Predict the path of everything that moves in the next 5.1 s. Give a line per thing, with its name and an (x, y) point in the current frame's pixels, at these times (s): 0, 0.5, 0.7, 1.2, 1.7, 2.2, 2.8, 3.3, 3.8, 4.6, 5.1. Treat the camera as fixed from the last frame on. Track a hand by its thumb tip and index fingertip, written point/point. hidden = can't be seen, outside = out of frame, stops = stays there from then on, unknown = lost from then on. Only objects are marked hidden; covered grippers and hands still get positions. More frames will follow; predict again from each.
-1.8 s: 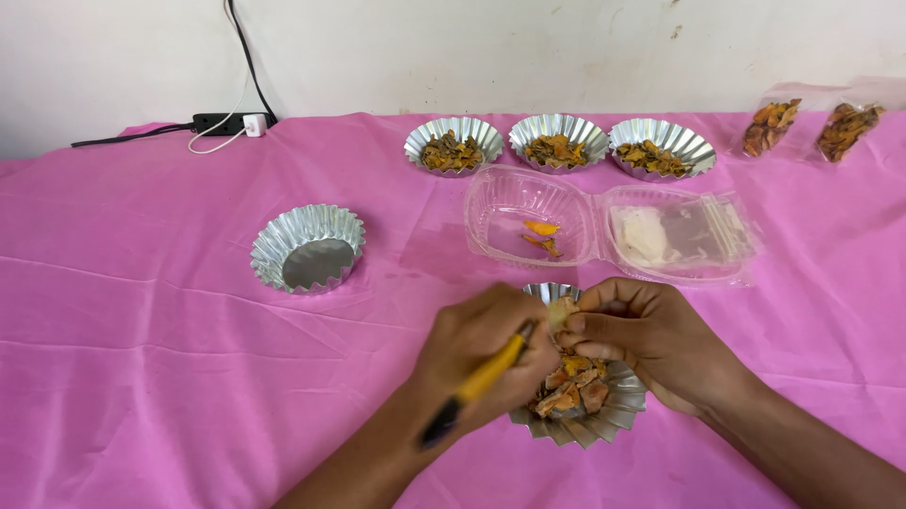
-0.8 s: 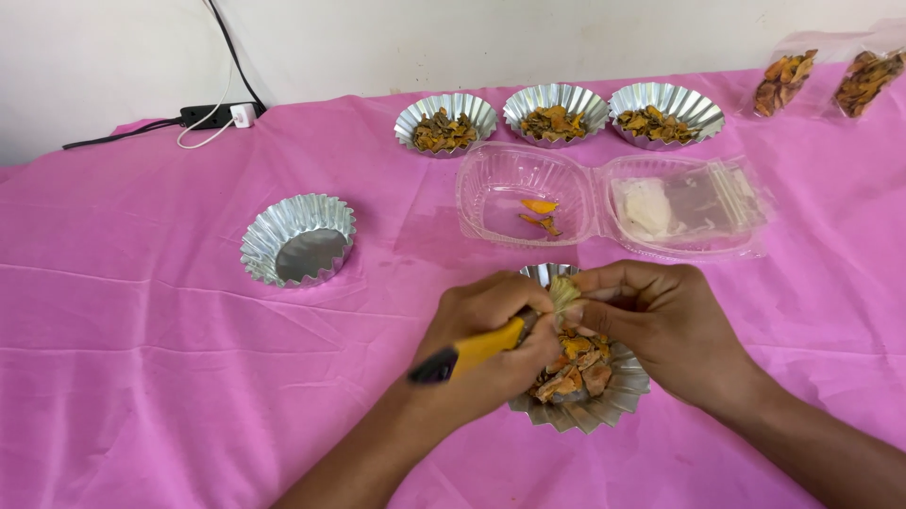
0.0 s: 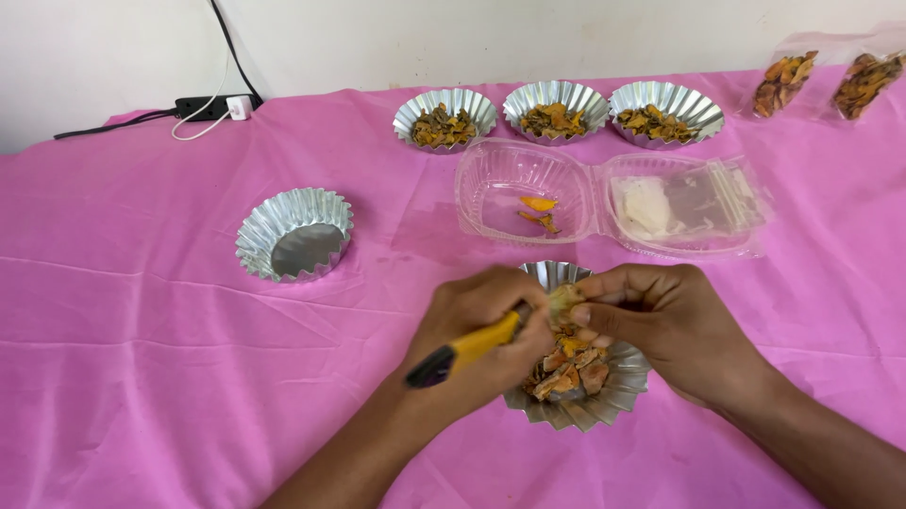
yellow-handled paintbrush: (491, 336) (456, 302) (440, 295) (441, 293) (447, 296) (461, 301) (450, 305) (453, 301) (443, 303) (450, 333) (454, 333)
dried turmeric slice with tan back: (573, 303) (566, 318) (555, 335) (548, 338) (550, 327) (555, 338) (555, 335) (553, 333) (575, 266) (519, 216) (519, 216)
left hand: (533, 321)/(535, 327) (536, 314)/(537, 317) (536, 295)/(534, 293) (535, 290)/(533, 293) (525, 296)/(518, 306) (532, 328)/(523, 336) (535, 311)/(528, 324) (525, 327)/(525, 337) (511, 294)/(507, 313) (506, 285)/(509, 291) (507, 289)/(508, 297)
right hand: (577, 316)/(562, 298) (589, 327)/(577, 311) (590, 354)/(567, 330) (578, 358)/(563, 346) (576, 350)/(565, 341) (583, 356)/(566, 345) (580, 355)/(564, 342) (578, 363)/(562, 348) (594, 275)/(612, 293) (518, 323)/(539, 328) (523, 331)/(537, 331)

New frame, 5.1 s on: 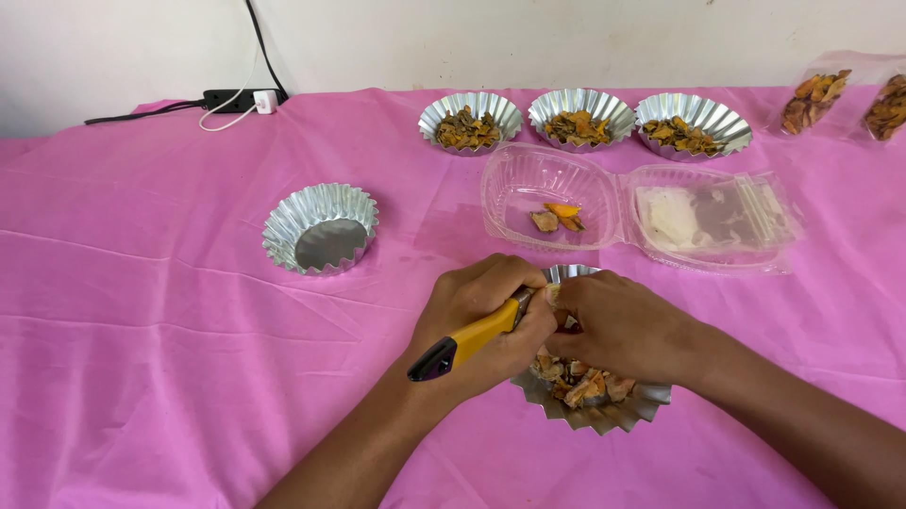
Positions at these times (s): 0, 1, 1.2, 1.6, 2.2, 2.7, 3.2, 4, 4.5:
yellow-handled paintbrush: (484, 331) (487, 348) (480, 354) (487, 355) (489, 357) (485, 360) (493, 344) (485, 334) (491, 336)
brown dried turmeric slice: hidden (602, 328) (602, 318) (601, 324) (618, 320) (618, 322) (615, 308) stops
left hand: (539, 290)/(540, 297) (570, 315)/(574, 319) (571, 314)/(578, 310) (579, 318)/(585, 317) (595, 320)/(598, 302) (581, 326)/(587, 309) (570, 317)/(586, 312) (583, 300)/(591, 293) (594, 300)/(598, 304)
right hand: (546, 335)/(559, 335) (608, 329)/(571, 315) (602, 321)/(583, 324) (598, 339)/(590, 316) (615, 344)/(592, 318) (622, 343)/(601, 311) (624, 325)/(608, 294) (612, 323)/(599, 297) (615, 323)/(602, 297)

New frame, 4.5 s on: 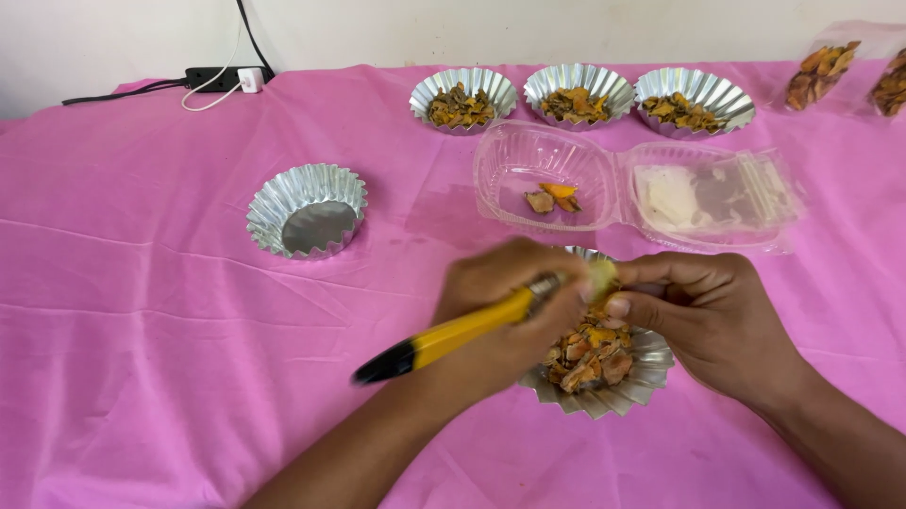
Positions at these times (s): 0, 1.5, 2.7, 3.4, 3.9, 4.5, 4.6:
yellow-handled paintbrush: (484, 321) (485, 333) (508, 317) (489, 311) (472, 308) (482, 331) (479, 337)
brown dried turmeric slice: (610, 286) (607, 290) (607, 287) (572, 183) hidden hidden hidden
left hand: (592, 283)/(596, 286) (572, 285)/(580, 289) (565, 321)/(572, 325) (547, 276)/(552, 278) (540, 257)/(542, 252) (571, 292)/(575, 292) (570, 302)/(579, 294)
right hand: (613, 307)/(600, 281) (624, 312)/(604, 271) (624, 310)/(610, 271) (578, 183)/(578, 164) (543, 312)/(549, 308) (588, 310)/(596, 302) (594, 317)/(588, 274)

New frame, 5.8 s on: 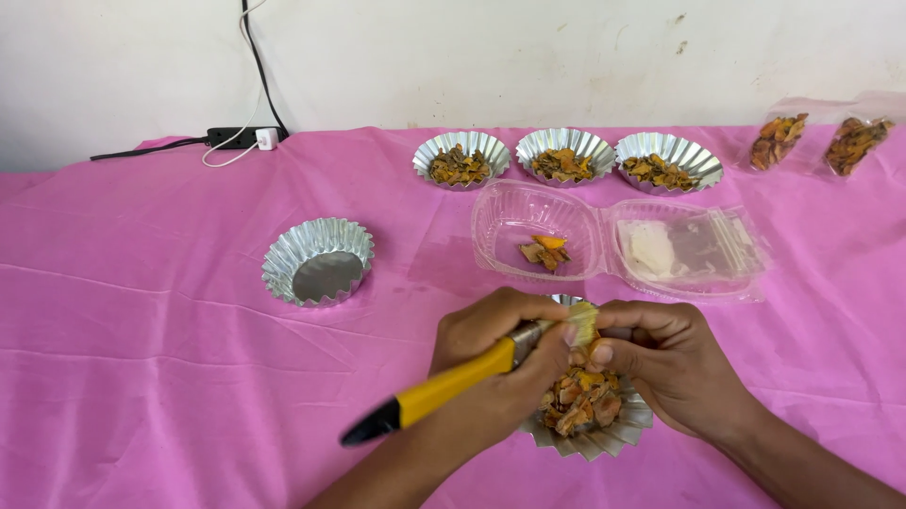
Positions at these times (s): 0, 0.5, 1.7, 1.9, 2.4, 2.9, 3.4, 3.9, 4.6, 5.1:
yellow-handled paintbrush: (471, 373) (497, 405) (469, 358) (490, 372) (503, 378) (492, 381) (487, 373) (469, 350) (462, 363) (481, 384)
orange dried turmeric slice: (590, 338) (595, 352) (589, 329) (584, 325) (590, 324) (592, 337) (588, 328) (551, 245) hidden hidden
left hand: (568, 326)/(571, 317) (577, 356)/(587, 351) (564, 339)/(573, 338) (571, 343)/(576, 346) (567, 357)/(572, 372) (564, 348)/(580, 349) (576, 338)/(584, 344) (536, 324)/(545, 329) (525, 320)/(535, 312) (551, 348)/(560, 342)
right hand: (598, 352)/(584, 318) (605, 362)/(574, 345) (609, 333)/(591, 295) (604, 336)/(584, 309) (600, 350)/(580, 308) (593, 364)/(569, 321) (592, 354)/(574, 310) (558, 245)/(561, 204) (554, 348)/(557, 360) (586, 352)/(571, 327)

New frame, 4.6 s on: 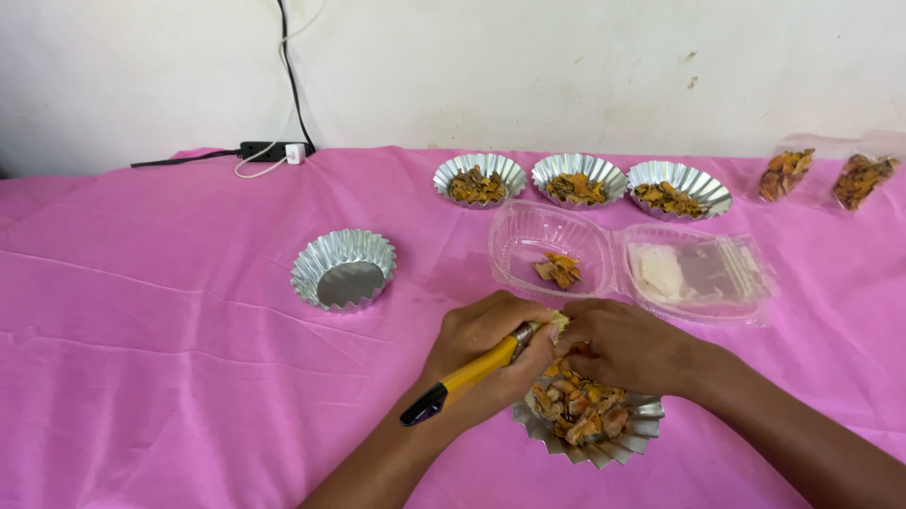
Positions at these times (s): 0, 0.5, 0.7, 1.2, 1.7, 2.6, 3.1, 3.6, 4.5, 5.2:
yellow-handled paintbrush: (484, 365) (501, 385) (499, 396) (503, 400) (494, 403) (511, 386) (520, 389) (507, 388) (527, 385) (507, 384)
thin dried turmeric slice: hidden (590, 346) (594, 358) (596, 352) (609, 360) (600, 354) (598, 357) (602, 353) (596, 352) (620, 343)
left hand: (544, 327)/(553, 320) (568, 354)/(577, 348) (582, 363)/(585, 355) (576, 379)/(586, 372) (591, 359)/(594, 348) (566, 396)/(573, 400) (578, 400)/(573, 401) (585, 374)/(584, 381) (580, 387)/(585, 391) (593, 340)/(602, 335)
right hand: (567, 361)/(570, 372) (598, 363)/(585, 339) (609, 363)/(589, 355) (606, 371)/(588, 338) (612, 379)/(587, 345) (609, 372)/(586, 338) (605, 377)/(585, 342) (596, 370)/(607, 356) (607, 365)/(588, 335) (612, 358)/(599, 333)

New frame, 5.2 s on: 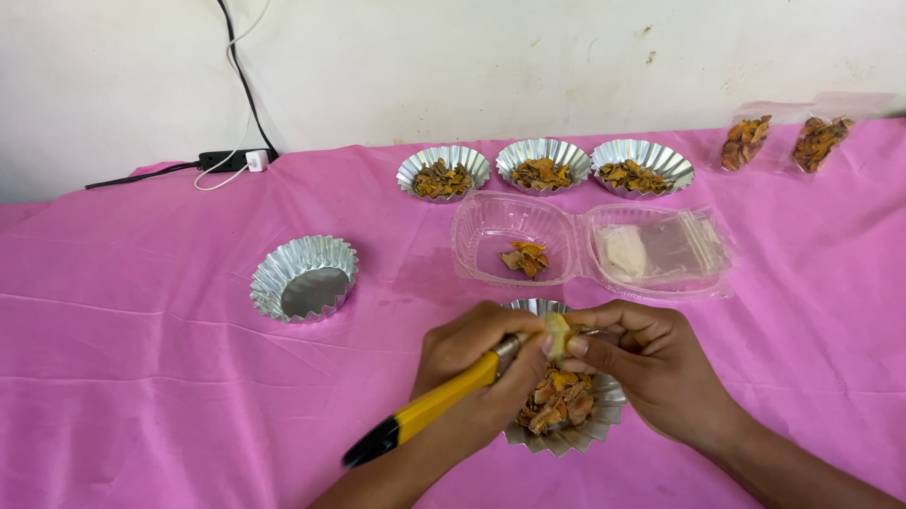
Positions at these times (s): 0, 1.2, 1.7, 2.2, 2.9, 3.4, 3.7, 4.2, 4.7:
yellow-handled paintbrush: (459, 389) (470, 376) (438, 378) (445, 380) (451, 381) (455, 388) (452, 400) (489, 395) (478, 394)
left hand: (543, 336)/(551, 331) (519, 352)/(529, 365) (491, 317)/(499, 310) (496, 327)/(503, 319) (509, 336)/(512, 328) (520, 345)/(521, 333) (539, 348)/(538, 333) (536, 374)/(538, 373) (532, 366)/(532, 368)
right hand: (575, 348)/(562, 324) (552, 270)/(549, 246) (541, 288)/(587, 314) (571, 393)/(556, 389) (577, 388)/(557, 376) (581, 381)/(543, 365) (579, 363)/(553, 336) (582, 356)/(551, 321) (581, 361)/(556, 327)

